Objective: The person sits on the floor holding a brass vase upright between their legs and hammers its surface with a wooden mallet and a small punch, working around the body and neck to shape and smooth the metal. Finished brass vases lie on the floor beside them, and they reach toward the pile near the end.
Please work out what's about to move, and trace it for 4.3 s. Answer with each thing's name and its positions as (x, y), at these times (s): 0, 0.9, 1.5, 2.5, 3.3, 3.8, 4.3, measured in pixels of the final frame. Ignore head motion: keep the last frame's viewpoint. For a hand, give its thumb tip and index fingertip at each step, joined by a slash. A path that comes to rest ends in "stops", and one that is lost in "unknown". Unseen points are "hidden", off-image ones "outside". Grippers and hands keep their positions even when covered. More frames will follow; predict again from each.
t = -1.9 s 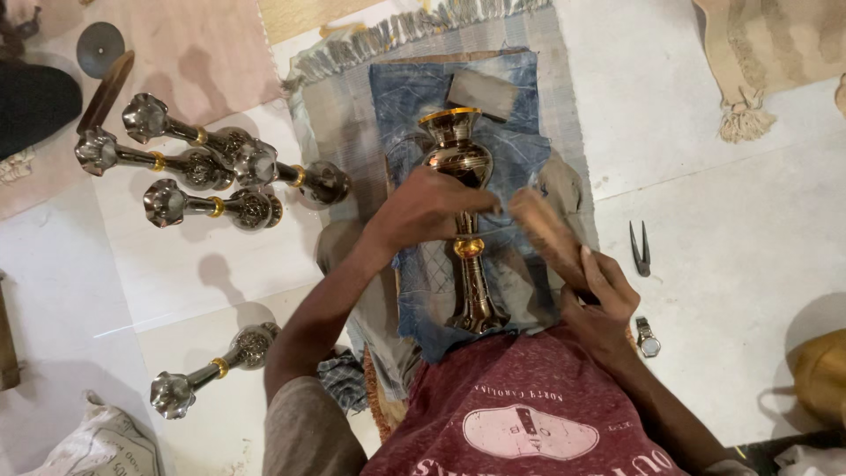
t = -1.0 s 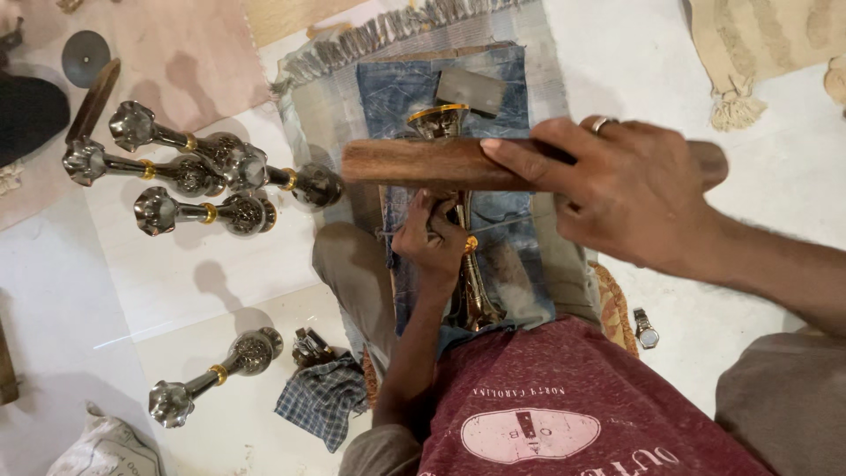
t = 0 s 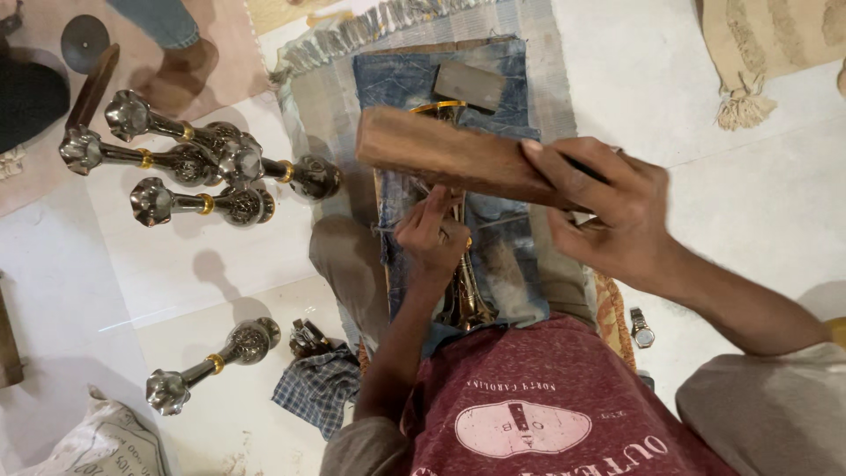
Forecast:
flat wooden mallet stick: (496, 165) (553, 230) (540, 114) (480, 117) (495, 344) (470, 373) (467, 365)
small metal punch: (442, 196) (396, 153) (393, 175) (396, 166) (413, 254) (413, 257) (420, 250)
left hand: (442, 214)/(442, 187) (403, 162)/(393, 138) (404, 171)/(399, 146) (402, 161)/(395, 133) (428, 267)/(420, 250) (428, 265)/(416, 247) (432, 260)/(424, 243)
right hand: (564, 198)/(539, 149) (547, 282)/(561, 230) (555, 125)/(470, 107) (502, 137)/(411, 93) (520, 340)/(505, 314) (491, 337)/(485, 324) (488, 352)/(486, 322)

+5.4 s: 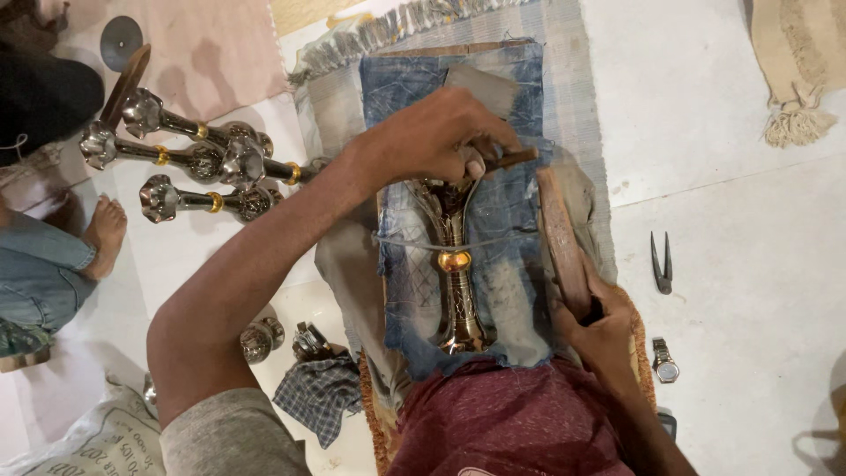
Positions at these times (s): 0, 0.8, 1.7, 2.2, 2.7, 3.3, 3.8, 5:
flat wooden mallet stick: (566, 249) (619, 187) (590, 139) (558, 167) (559, 240) (550, 248) (563, 198) (468, 150)
small metal punch: (508, 160) (493, 154) (424, 178) (472, 158) (483, 184) (475, 153) (474, 160) (418, 169)
left hand: (478, 163)/(516, 145) (450, 155)/(503, 142) (427, 182)/(416, 154) (439, 180)/(481, 144) (454, 174)/(498, 173) (453, 155)/(492, 145) (453, 162)/(486, 149) (419, 184)/(421, 155)
right hand: (557, 306)/(577, 259) (592, 257)/(613, 200) (615, 179)/(532, 119) (596, 230)/(592, 151) (568, 286)/(587, 257) (550, 306)/(569, 254) (590, 260)/(603, 196) (552, 199)/(482, 126)

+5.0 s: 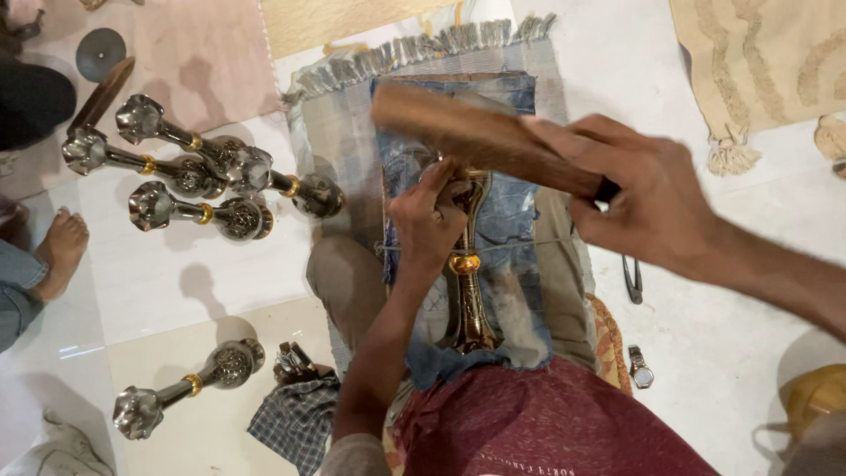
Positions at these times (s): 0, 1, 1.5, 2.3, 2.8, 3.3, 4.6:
flat wooden mallet stick: (509, 148) (583, 269) (553, 245) (524, 139) (530, 161) (497, 165) (601, 286)
small metal punch: (447, 172) (498, 205) (481, 164) (444, 166) (428, 197) (428, 201) (420, 199)
left hand: (445, 186)/(452, 158) (478, 195)/(506, 202) (454, 173)/(492, 159) (428, 184)/(442, 153) (427, 189)/(423, 168) (430, 196)/(424, 178) (432, 190)/(409, 161)
right hand: (579, 192)/(527, 126) (564, 291)/(575, 262) (548, 294)/(566, 245) (589, 192)/(542, 135) (544, 186)/(454, 146) (544, 195)/(462, 160) (571, 281)/(566, 274)

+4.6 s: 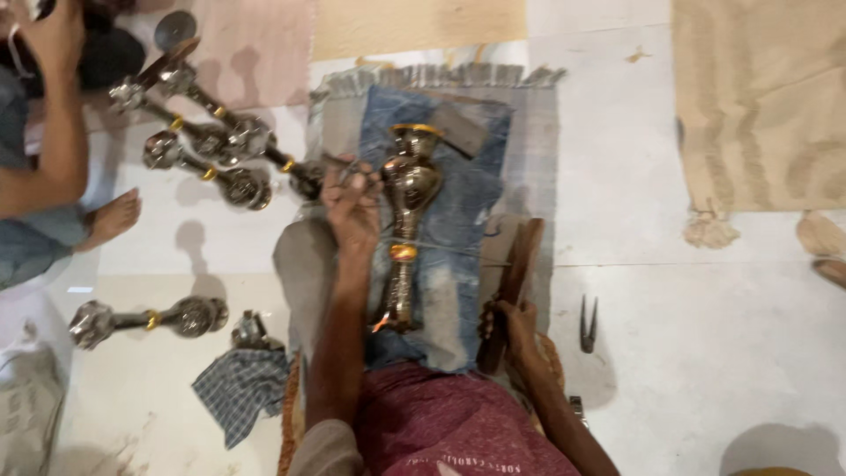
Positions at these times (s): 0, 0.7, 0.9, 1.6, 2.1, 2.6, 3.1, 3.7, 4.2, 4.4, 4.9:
flat wooden mallet stick: (510, 294) (495, 282) (497, 291) (422, 175) (428, 177) (446, 208) (461, 260) (469, 190) (413, 160) (380, 144) (400, 146)
small metal punch: (349, 167) (355, 169) (368, 163) (367, 176) (387, 172) (399, 179) (386, 165) (388, 161) (378, 174) (372, 169) (360, 180)
left hand: (358, 160)/(346, 133) (367, 171)/(362, 155) (369, 165)/(375, 155) (368, 173)/(372, 157) (383, 182)/(396, 153) (390, 190)/(410, 173) (394, 175)/(397, 161) (378, 177)/(387, 151) (377, 182)/(385, 152) (370, 174)/(369, 151) (363, 175)/(367, 161)
right hand: (483, 282)/(483, 277) (466, 277)/(470, 272) (465, 291)/(482, 278) (458, 210)/(413, 160) (471, 225)/(443, 168) (464, 268)/(464, 214) (453, 297)/(476, 259) (479, 250)/(484, 192) (466, 197)/(409, 133) (432, 191)/(375, 110) (435, 179)/(368, 113)

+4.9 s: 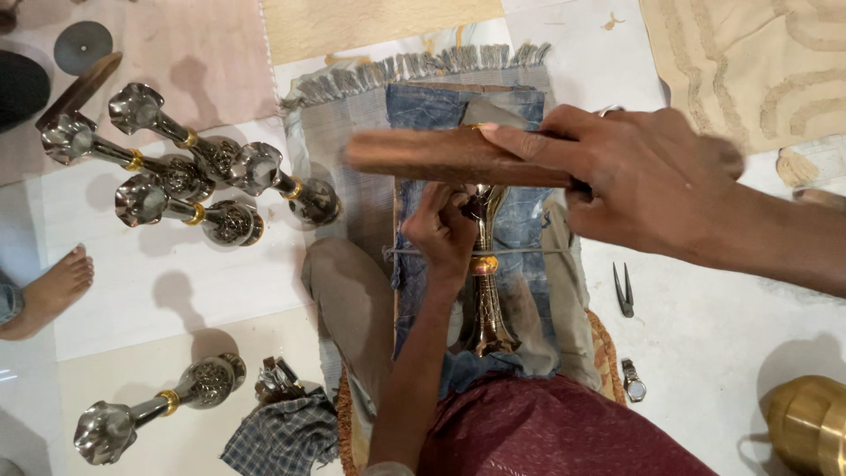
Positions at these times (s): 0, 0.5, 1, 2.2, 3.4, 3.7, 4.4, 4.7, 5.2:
flat wooden mallet stick: (542, 157) (564, 164) (542, 179) (557, 217) (552, 220) (540, 182) (518, 172) (542, 170) (520, 169)
small metal punch: (447, 198) (438, 231) (440, 232) (481, 205) (456, 187) (449, 190) (439, 212) (439, 220) (451, 200)
left hand: (447, 192)/(455, 176) (440, 202)/(449, 197) (443, 211)/(446, 188) (470, 215)/(506, 192) (443, 187)/(455, 168) (441, 190)/(453, 172) (441, 203)/(448, 183) (445, 210)/(451, 198) (461, 199)/(458, 191)
right hand: (587, 188)/(499, 124) (573, 196)/(473, 166) (565, 220)/(469, 171) (588, 252)/(589, 206) (561, 272)/(572, 217) (585, 223)/(570, 168) (559, 206)/(472, 153) (558, 217)/(469, 167) (562, 228)/(541, 159)

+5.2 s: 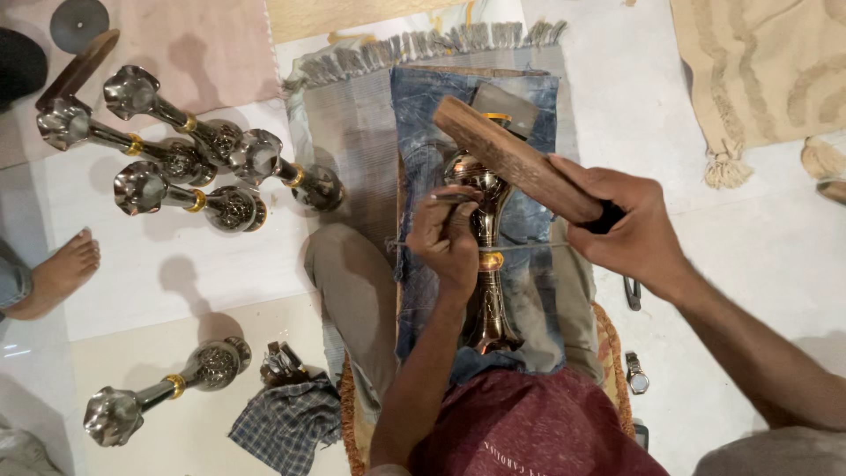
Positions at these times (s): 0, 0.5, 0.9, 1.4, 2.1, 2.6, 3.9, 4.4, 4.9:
flat wooden mallet stick: (529, 167) (552, 181) (557, 191) (570, 195) (617, 217) (589, 289) (564, 185) (512, 181) (567, 196)
small metal punch: (455, 197) (454, 206) hidden hidden (518, 199) (523, 230) (444, 236) (447, 223) (485, 186)
left hand: (466, 196)/(462, 188) (459, 205)/(451, 187) (463, 213)/(458, 196) (465, 210)/(465, 197) (487, 200)/(523, 193) (523, 220)/(542, 218) (452, 206)/(452, 188) (454, 205)/(452, 190) (480, 195)/(496, 168)
right hand: (571, 230)/(551, 157) (597, 211)/(540, 155) (557, 205)/(476, 188) (603, 217)/(519, 177) (623, 257)/(652, 203) (583, 301)/(608, 279) (557, 211)/(469, 177) (549, 219)/(450, 162) (561, 271)/(570, 213)

